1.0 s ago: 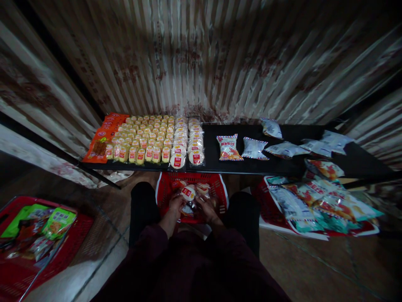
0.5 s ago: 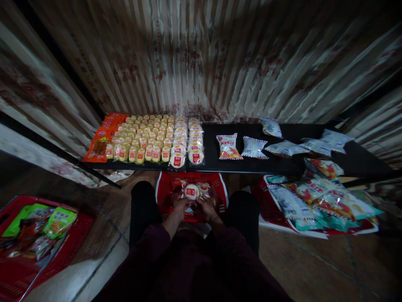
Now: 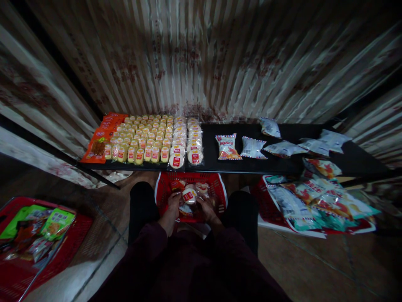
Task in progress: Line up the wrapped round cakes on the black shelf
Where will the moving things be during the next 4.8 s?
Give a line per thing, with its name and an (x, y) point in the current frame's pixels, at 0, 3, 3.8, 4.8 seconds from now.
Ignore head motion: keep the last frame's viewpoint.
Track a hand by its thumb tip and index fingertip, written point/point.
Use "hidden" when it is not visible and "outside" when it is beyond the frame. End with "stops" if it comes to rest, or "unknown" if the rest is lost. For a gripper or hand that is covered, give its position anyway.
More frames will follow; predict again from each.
left hand: (183, 192)/(180, 193) (191, 196)/(189, 193) (185, 197)/(185, 196) (189, 201)/(187, 194)

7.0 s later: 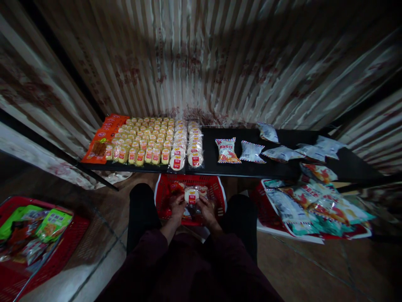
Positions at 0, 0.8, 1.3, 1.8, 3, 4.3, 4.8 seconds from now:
wrapped round white cake with red label: (192, 196) (192, 194) (196, 189) (195, 177) (196, 162) (195, 159) (195, 159)
right hand: (197, 199)/(197, 196) (198, 198)/(198, 192) (202, 193)/(200, 188) (201, 182)/(201, 176) (202, 165)/(202, 162) stops

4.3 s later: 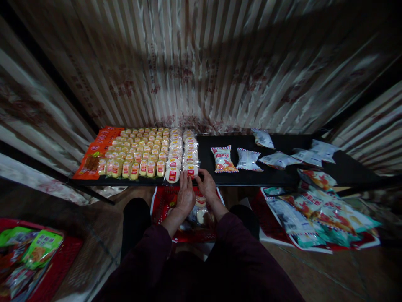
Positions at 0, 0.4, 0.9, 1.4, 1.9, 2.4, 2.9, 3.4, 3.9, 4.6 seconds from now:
left hand: (189, 190)/(192, 175) (190, 190)/(192, 174) (190, 190)/(192, 174) (191, 192)/(195, 175) (191, 193)/(196, 176) (191, 192)/(194, 176) (191, 188)/(196, 178) (192, 186)/(196, 177) (194, 180)/(197, 177) (192, 181)/(196, 177)
right hand: (197, 176)/(197, 171) (197, 175)/(197, 170) (197, 175)/(198, 168) (198, 175)/(199, 167) (198, 175)/(200, 168) (196, 169)/(200, 162) (199, 163)/(200, 159) (205, 155)/(202, 154) (199, 150)/(199, 148) (196, 151)/(196, 149)

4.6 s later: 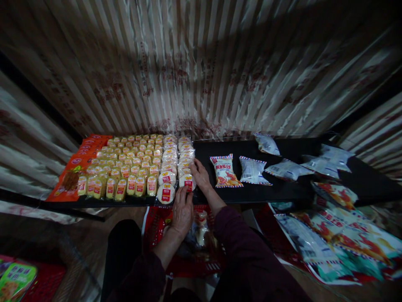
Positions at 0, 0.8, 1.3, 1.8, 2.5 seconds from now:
right hand: (192, 163)/(192, 159) (195, 160)/(193, 157) (202, 169)/(199, 164) (203, 184)/(202, 176) (199, 188)/(199, 181)

